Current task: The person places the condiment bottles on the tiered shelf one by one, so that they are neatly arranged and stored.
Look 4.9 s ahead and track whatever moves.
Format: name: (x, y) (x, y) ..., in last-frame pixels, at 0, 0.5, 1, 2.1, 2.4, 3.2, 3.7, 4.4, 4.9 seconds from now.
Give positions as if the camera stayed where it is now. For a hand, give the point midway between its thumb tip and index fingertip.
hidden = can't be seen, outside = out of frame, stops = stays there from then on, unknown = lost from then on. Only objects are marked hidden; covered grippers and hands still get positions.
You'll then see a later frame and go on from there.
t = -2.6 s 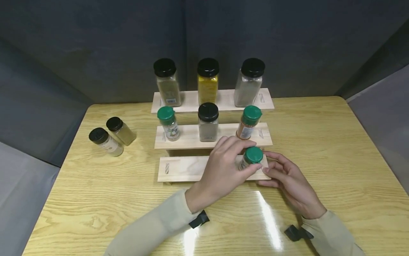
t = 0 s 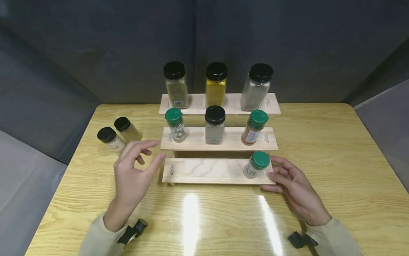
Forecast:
black-capped bottle of pale spice with white label: (113, 141) (113, 141) (113, 141) (113, 142) (111, 143) (140, 156) (170, 159) (205, 162) (214, 162)
left hand: (168, 148) (126, 131) (117, 130) (118, 134) (117, 135) (148, 148) (180, 154) (216, 158) (226, 158)

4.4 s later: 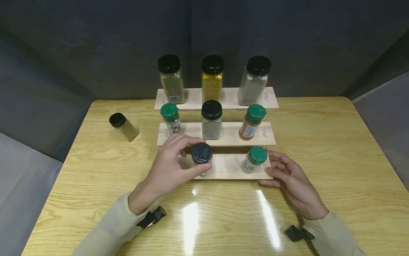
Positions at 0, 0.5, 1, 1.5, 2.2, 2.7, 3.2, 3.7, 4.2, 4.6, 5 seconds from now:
black-capped bottle of pale spice with white label: (203, 159) (212, 158) stops
left hand: (213, 155) (223, 154) (224, 153) (215, 152) (168, 140) (139, 128) (124, 114) (126, 114) (130, 117) (131, 119) (131, 120)

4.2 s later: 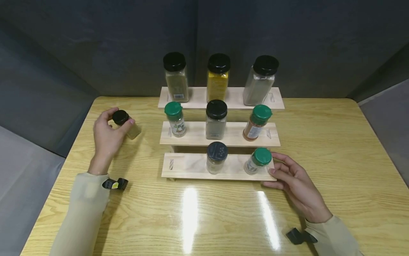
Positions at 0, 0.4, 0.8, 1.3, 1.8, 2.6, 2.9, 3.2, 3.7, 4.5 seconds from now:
black-capped bottle of olive-brown spice: (127, 124) (127, 124) (127, 126) (126, 128) (126, 132) (135, 139) (144, 146) (158, 151) (175, 157) (180, 157)
left hand: (133, 115) (133, 116) (134, 118) (134, 120) (134, 124) (143, 134) (152, 140) (169, 146) (185, 154) (190, 155)

